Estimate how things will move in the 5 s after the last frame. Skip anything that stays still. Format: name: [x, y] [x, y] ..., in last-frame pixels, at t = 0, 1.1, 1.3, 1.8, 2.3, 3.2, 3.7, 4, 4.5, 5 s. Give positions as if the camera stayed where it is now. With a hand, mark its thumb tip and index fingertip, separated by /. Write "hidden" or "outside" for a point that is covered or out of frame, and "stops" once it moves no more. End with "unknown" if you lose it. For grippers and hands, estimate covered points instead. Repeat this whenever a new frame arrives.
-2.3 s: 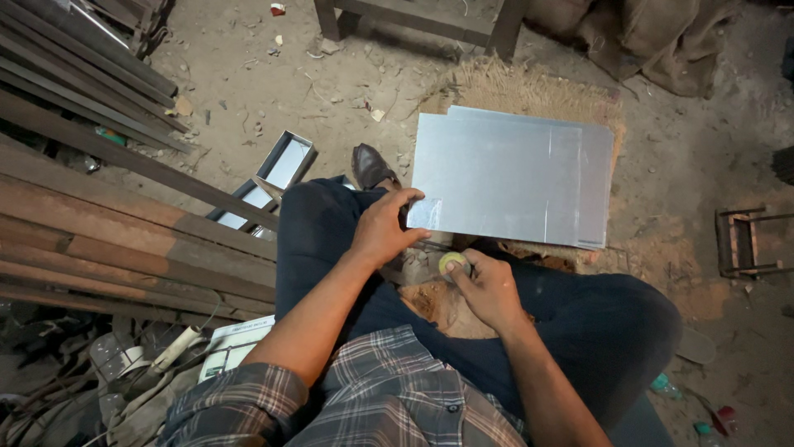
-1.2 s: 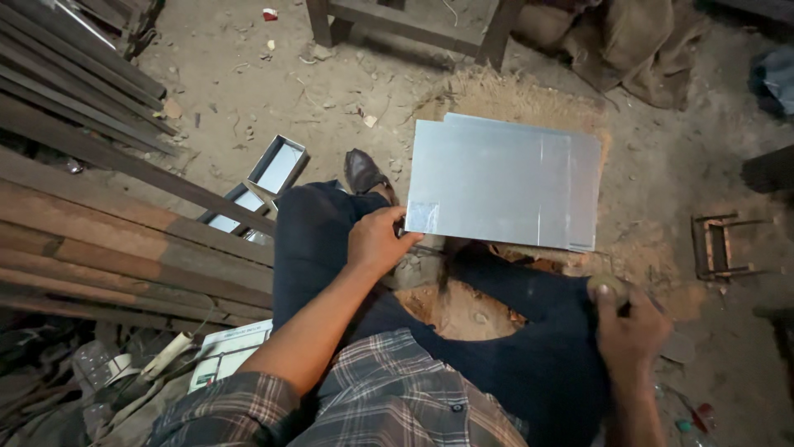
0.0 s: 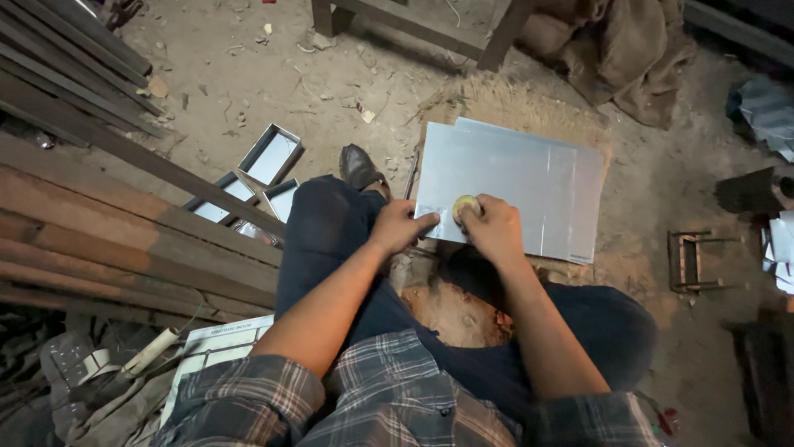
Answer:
round yellow tape measure: [466, 210] [454, 250] [463, 222] [453, 262] [465, 201] [424, 193] [425, 193] [447, 198] stops
right hand: [463, 206]/[467, 215] [451, 248]/[456, 249] [459, 222]/[465, 226] [448, 261]/[455, 257] [464, 203]/[469, 196] [424, 195]/[426, 188] [425, 196]/[425, 193] [443, 200]/[442, 199] [442, 198]/[442, 196] [437, 197]/[438, 194]

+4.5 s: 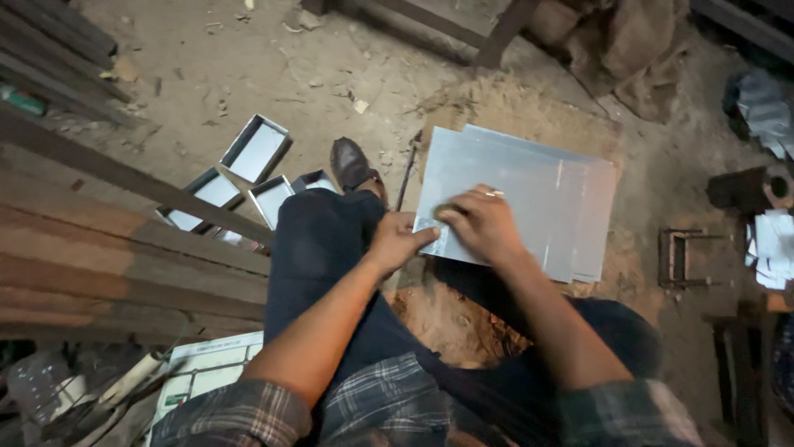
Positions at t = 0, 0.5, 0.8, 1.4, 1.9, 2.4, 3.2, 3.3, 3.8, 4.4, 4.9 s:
large grey metal sheet: [502, 202] [502, 202] [502, 202] [502, 202] [502, 202] [513, 207] [556, 195] [556, 195] [531, 189] [512, 192] [506, 192]
small metal template piece: [429, 235] [431, 233] [428, 233] [429, 234] [427, 232] [427, 230] [417, 242] [404, 206] [426, 219] [423, 219] [428, 233]
round yellow tape measure: [447, 212] [441, 209] [442, 213] [454, 214] [477, 226] [496, 289] [572, 254] [569, 253] [541, 255] [534, 251] [532, 247]
left hand: [437, 232]/[437, 231] [438, 231]/[436, 233] [438, 231]/[435, 233] [435, 230]/[433, 232] [434, 230]/[435, 227] [428, 222]/[423, 228] [414, 229]/[418, 238] [397, 195]/[403, 200] [422, 210]/[434, 201] [416, 207]/[420, 220] [431, 238]/[422, 239]
right hand: [440, 213]/[440, 210] [434, 211]/[436, 207] [437, 215]/[435, 213] [446, 219]/[447, 214] [476, 227]/[476, 224] [490, 291]/[495, 282] [572, 252]/[581, 238] [571, 249]/[583, 233] [545, 253]/[543, 250] [538, 242]/[545, 227] [535, 243]/[538, 238]

